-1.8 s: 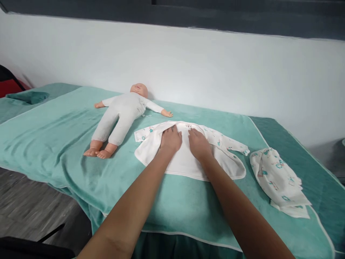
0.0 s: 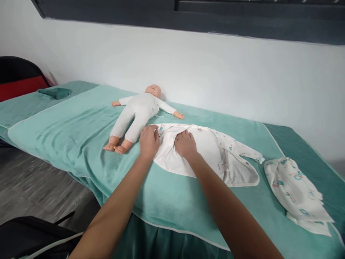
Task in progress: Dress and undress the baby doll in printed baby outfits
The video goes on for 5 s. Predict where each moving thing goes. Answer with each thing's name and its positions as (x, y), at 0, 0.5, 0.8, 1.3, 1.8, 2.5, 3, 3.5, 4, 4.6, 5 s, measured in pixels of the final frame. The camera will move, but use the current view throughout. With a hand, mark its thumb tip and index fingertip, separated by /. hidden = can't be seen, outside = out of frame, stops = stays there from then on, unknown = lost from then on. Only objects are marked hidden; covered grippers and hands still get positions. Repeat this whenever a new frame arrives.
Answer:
left hand: (156, 130)/(158, 128) (154, 133)/(158, 130) (154, 134)/(159, 132) (155, 135)/(160, 133) (155, 135)/(159, 134) (155, 136)/(159, 135) (155, 135)/(159, 135) (157, 136)/(161, 134) (172, 145)/(175, 136) (174, 153)/(180, 145) (173, 157)/(178, 147)
right hand: (177, 136)/(178, 130) (167, 149)/(173, 139) (166, 170)/(166, 156) (254, 149)/(261, 150) (266, 146)/(267, 139) (235, 154)/(235, 146) (234, 136)/(232, 142) (243, 156)/(244, 154) (216, 150)/(219, 141) (214, 162)/(211, 151) (213, 172)/(210, 159)

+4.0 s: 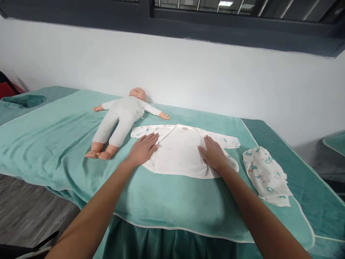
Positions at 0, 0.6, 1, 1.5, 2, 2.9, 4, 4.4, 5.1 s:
baby doll: (126, 112) (126, 112) (126, 112) (126, 112) (126, 112) (128, 113) (188, 142) (187, 149) (198, 152)
printed baby shirt: (182, 150) (181, 150) (181, 149) (180, 150) (180, 150) (180, 150) (180, 150) (180, 150) (164, 155)
left hand: (158, 146)/(161, 136) (160, 153)/(166, 144) (160, 156)/(164, 146) (151, 178)/(157, 161) (137, 183)/(141, 163) (116, 108)/(120, 113) (178, 137)/(178, 138) (169, 140)/(173, 142) (155, 130)/(156, 131)
right hand: (200, 146)/(203, 137) (198, 157)/(196, 148) (197, 166)/(195, 155) (196, 189)/(196, 168) (197, 211)/(199, 188) (136, 94)/(143, 97) (192, 114)/(199, 109) (159, 129)/(162, 125) (161, 128)/(168, 127)

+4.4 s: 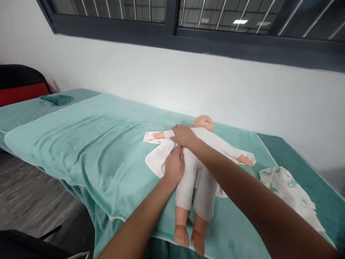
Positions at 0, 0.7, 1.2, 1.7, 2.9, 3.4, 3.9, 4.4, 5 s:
baby doll: (198, 160) (211, 165) (211, 164) (211, 163) (199, 158) (199, 160) stops
printed baby shirt: (160, 157) (174, 163) (174, 162) (177, 160) (175, 161) (192, 160) (188, 158) (181, 153) (215, 168)
left hand: (181, 148)/(185, 151) (167, 137)/(168, 137) (165, 136)/(166, 138) (170, 136)/(170, 137) (184, 125)/(185, 128) (209, 130)/(210, 132) (190, 141)/(196, 134) (156, 138)/(162, 130) (206, 136)/(212, 136)
right hand: (172, 137)/(174, 133) (174, 136)/(180, 135) (177, 140)/(183, 140) (192, 128)/(190, 127) (216, 145)/(216, 136) (214, 146)/(213, 137) (214, 147)/(212, 138) (214, 148)/(212, 138) (239, 148)/(239, 147)

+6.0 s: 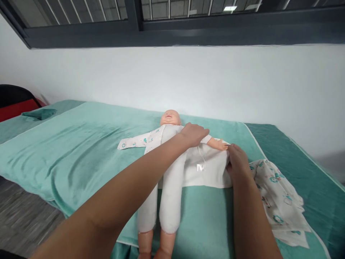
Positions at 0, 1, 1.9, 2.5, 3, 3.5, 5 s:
baby doll: (168, 158) (169, 161) (169, 161) (169, 161) (169, 161) (177, 150) outside
printed baby shirt: (199, 165) (189, 155) (170, 154) (170, 155) (169, 155) (178, 142) (173, 150)
printed baby pants: (278, 200) (278, 200) (278, 200) (278, 200) (278, 200) (278, 200) (245, 191)
left hand: (196, 138)/(202, 137) (184, 130)/(191, 131) (142, 171)/(146, 164) (141, 179)/(144, 170) (142, 154)/(148, 153) (165, 138)/(168, 134) (160, 219)/(162, 199)
right hand: (224, 143)/(228, 149) (195, 166)/(189, 147) (194, 185)/(193, 183) (196, 187)/(198, 188) (200, 156)/(195, 157) (194, 140)/(190, 136) (243, 186)/(241, 184)

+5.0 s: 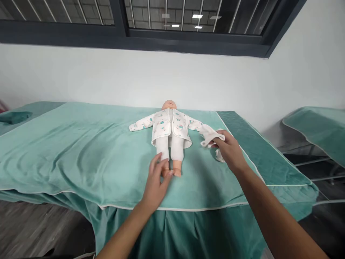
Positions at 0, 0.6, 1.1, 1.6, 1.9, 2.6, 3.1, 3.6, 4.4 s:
printed baby pants: (215, 140) (183, 75) (148, 131) (160, 123) (158, 149) (152, 153) (153, 165) (152, 157) (156, 155)
left hand: (168, 168)/(167, 158) (168, 136)/(167, 132) (134, 115)/(139, 114) (127, 124)/(104, 95) (160, 152)/(150, 144) (150, 116)/(149, 129) (143, 107)/(158, 115) (158, 127)/(164, 128) (158, 131)/(166, 128)
right hand: (213, 136)/(212, 137) (218, 39)/(206, 43) (143, 155)/(143, 107) (166, 98)/(167, 114) (158, 116)/(152, 106) (160, 115)/(166, 134) (170, 115)/(170, 129) (157, 153)/(162, 153) (165, 128)/(160, 129)

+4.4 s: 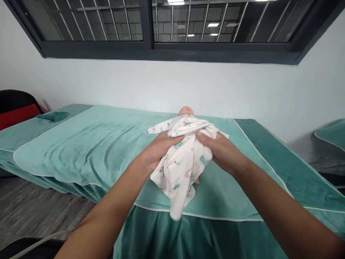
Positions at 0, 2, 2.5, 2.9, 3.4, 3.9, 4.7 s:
printed baby pants: (183, 160) (193, 189) (195, 185) (189, 170) (183, 163) (181, 165) (180, 165)
left hand: (188, 138)/(193, 135) (196, 175)/(198, 177) (200, 170)/(204, 172) (197, 168)/(202, 160) (185, 146)/(189, 146) (191, 147)/(187, 150) (190, 145)/(188, 147)
right hand: (196, 135)/(188, 135) (196, 185)/(194, 177) unknown

